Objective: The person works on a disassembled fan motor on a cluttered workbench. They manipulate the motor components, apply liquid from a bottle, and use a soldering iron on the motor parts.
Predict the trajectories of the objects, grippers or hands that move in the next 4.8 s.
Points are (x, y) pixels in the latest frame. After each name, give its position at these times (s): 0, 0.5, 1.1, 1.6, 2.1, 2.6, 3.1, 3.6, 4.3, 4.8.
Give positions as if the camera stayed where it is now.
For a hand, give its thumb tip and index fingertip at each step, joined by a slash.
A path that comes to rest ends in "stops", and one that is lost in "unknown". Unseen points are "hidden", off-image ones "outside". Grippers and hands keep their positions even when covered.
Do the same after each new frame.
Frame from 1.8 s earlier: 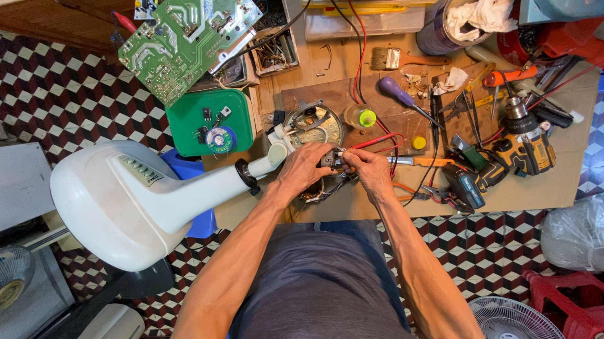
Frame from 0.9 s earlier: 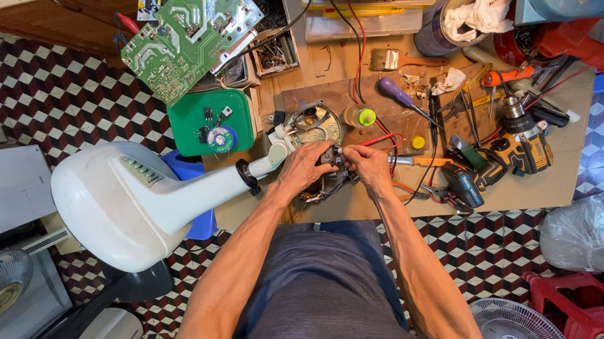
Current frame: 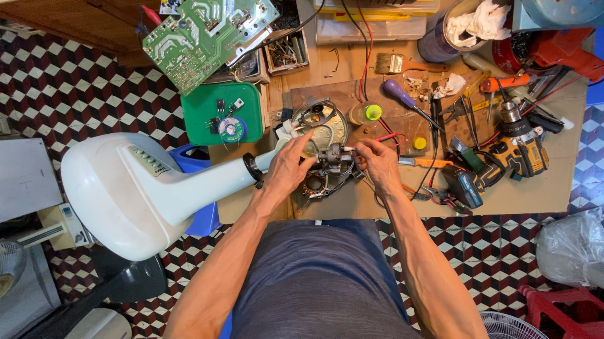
grey metal motor end cover with gearbox: (333, 159) (331, 163) (334, 160) (333, 161) (335, 161) (336, 159) (332, 151) (339, 148) stops
left hand: (315, 160)/(311, 130) (312, 162)/(317, 161) (318, 152)/(320, 158) (318, 168)/(320, 154) (319, 167)/(319, 157) (320, 165)/(320, 154) (314, 156)/(313, 144) (323, 156)/(317, 146) (323, 152)/(315, 148) (323, 153)/(317, 152)
right hand: (358, 146)/(355, 145) (366, 183)/(365, 177) (353, 173)/(353, 167) (352, 173)/(349, 167) (354, 169)/(352, 165) (356, 168)/(352, 164) (337, 168)/(353, 148) (330, 165)/(358, 133) (335, 160)/(355, 135) (335, 161)/(351, 141)

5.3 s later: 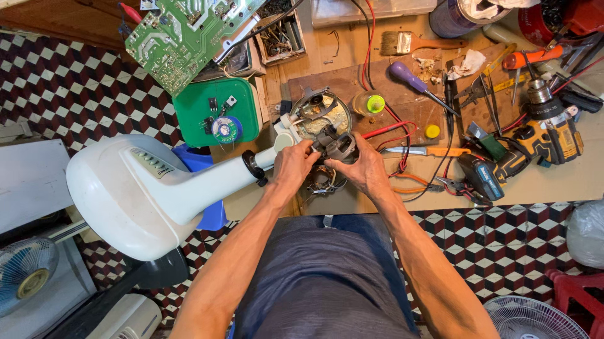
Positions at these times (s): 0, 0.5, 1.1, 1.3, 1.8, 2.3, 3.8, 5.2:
left hand: (318, 154)/(312, 145) (319, 153)/(311, 150) (313, 156)/(311, 147) (310, 157)/(309, 150) (312, 155)/(311, 148) (307, 160)/(309, 144) (319, 157)/(309, 142) (341, 174)/(338, 143)
right hand: (328, 163)/(343, 141) (327, 162)/(345, 138) (328, 172)/(356, 134) (328, 173)/(352, 137) (327, 175)/(353, 138) (328, 174)/(353, 136) (334, 169)/(356, 138) (358, 146)/(352, 157)

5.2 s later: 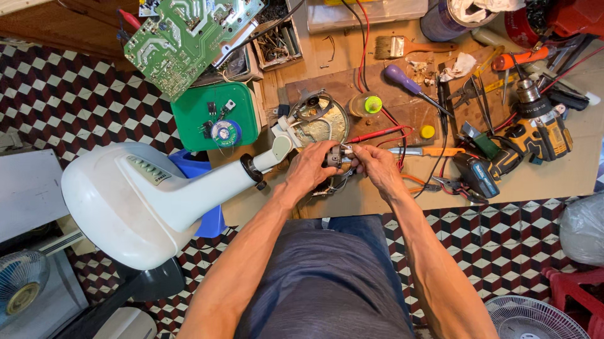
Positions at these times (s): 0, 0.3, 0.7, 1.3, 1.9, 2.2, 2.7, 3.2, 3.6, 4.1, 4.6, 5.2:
left hand: (341, 174)/(337, 144) (340, 172)/(339, 142) (340, 169)/(338, 140) (335, 170)/(334, 141) (338, 171)/(331, 141) (334, 178)/(320, 145) (311, 194)/(286, 176) (346, 193)/(321, 178) (343, 182)/(313, 169) (353, 184)/(314, 172) (355, 161)/(330, 155) (327, 151)/(322, 141)
right hand: (356, 147)/(350, 158) (356, 146)/(351, 158) (352, 145)/(348, 157) (356, 142)/(349, 157) (411, 199)/(398, 206) (431, 198)/(419, 205) (431, 174)/(426, 181) (432, 173)/(430, 179) (443, 174)/(443, 186) (440, 178)/(442, 188) (460, 185)/(461, 196) (466, 190)/(462, 198)

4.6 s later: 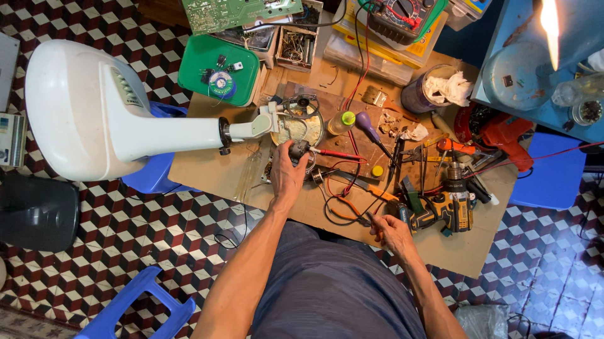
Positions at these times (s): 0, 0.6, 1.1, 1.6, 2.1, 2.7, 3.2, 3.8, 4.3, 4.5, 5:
grey metal motor end cover with gearbox: (300, 153) (295, 146) (298, 139) (303, 136) (303, 134) (295, 136) stops
pliers with red and black handles: (378, 232) (378, 232) (378, 232) (378, 232) (378, 232) (378, 232) (378, 232) (378, 232) (375, 227) (372, 225) (357, 172)
left hand: (308, 155)/(291, 141) (289, 139)/(288, 135) (297, 133)/(289, 127) (326, 146)/(292, 129) (324, 144)/(286, 120) (317, 146)/(282, 123) (321, 148)/(288, 127) (321, 149)/(292, 130) (319, 153)/(288, 134) (321, 150)/(282, 128) (317, 145)/(285, 124)
right hand: (377, 216)/(374, 228) (379, 219)/(374, 228) (374, 211)/(371, 221) (366, 208)/(364, 216) (370, 206)/(366, 214) (443, 212)/(441, 211) (435, 208)/(432, 207) (409, 209)/(407, 207) (383, 235)/(383, 224) (378, 230)/(380, 220) (341, 186)/(332, 164)

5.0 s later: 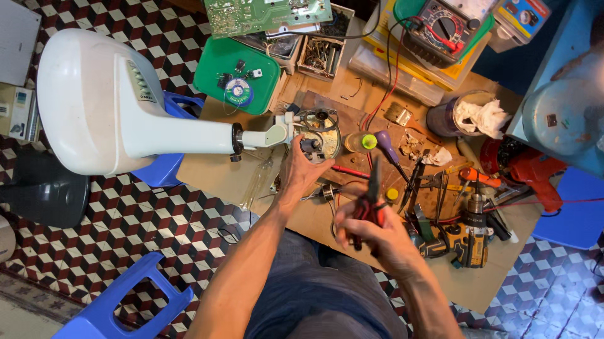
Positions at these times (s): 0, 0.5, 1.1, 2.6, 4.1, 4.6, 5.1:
grey metal motor end cover with gearbox: (311, 149) (317, 160) (317, 156) (332, 163) (337, 173) (335, 174) (331, 176)
pliers with red and black handles: (371, 202) (332, 154) (346, 143) (369, 170) (383, 166) stops
left hand: (332, 162)/(300, 134) (331, 174)/(312, 143) (325, 170)/(312, 143) (346, 181)/(323, 145) (323, 170)/(325, 165) (318, 168)/(321, 166) (316, 168)/(319, 167)
right hand: (353, 223)/(346, 195) (336, 164)/(335, 140) (350, 160)/(352, 134) (366, 177)/(369, 165) (357, 161)/(358, 175) (353, 161)/(348, 168) (347, 170)/(347, 175)

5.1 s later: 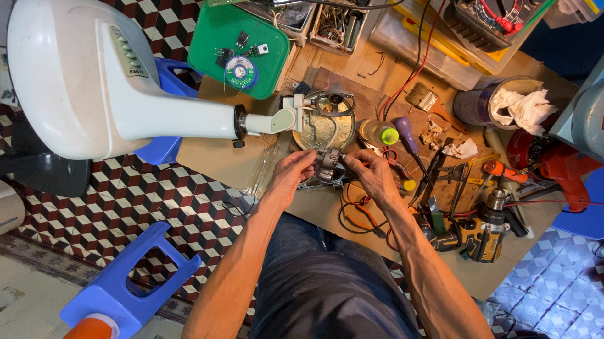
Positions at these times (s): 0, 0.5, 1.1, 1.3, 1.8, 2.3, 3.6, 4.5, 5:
grey metal motor end cover with gearbox: (328, 164) (326, 153) (330, 156) (329, 154) (327, 151) (328, 152) (332, 156) (329, 154) (325, 155)
left hand: (313, 155)/(316, 153) (327, 164)/(317, 136) (332, 164)/(326, 135) (330, 162)/(323, 134) (330, 161)/(321, 134) (330, 160)/(321, 134) (336, 170)/(315, 135) (331, 166)/(310, 133) (332, 164)/(309, 136)
right hand: (347, 160)/(347, 163) (343, 151)/(341, 161) (346, 157)/(350, 159) (344, 161)/(350, 157) (346, 147)/(347, 164) (344, 147)/(347, 157) (351, 162)/(360, 163) (344, 157)/(349, 158) (343, 159)/(345, 161)

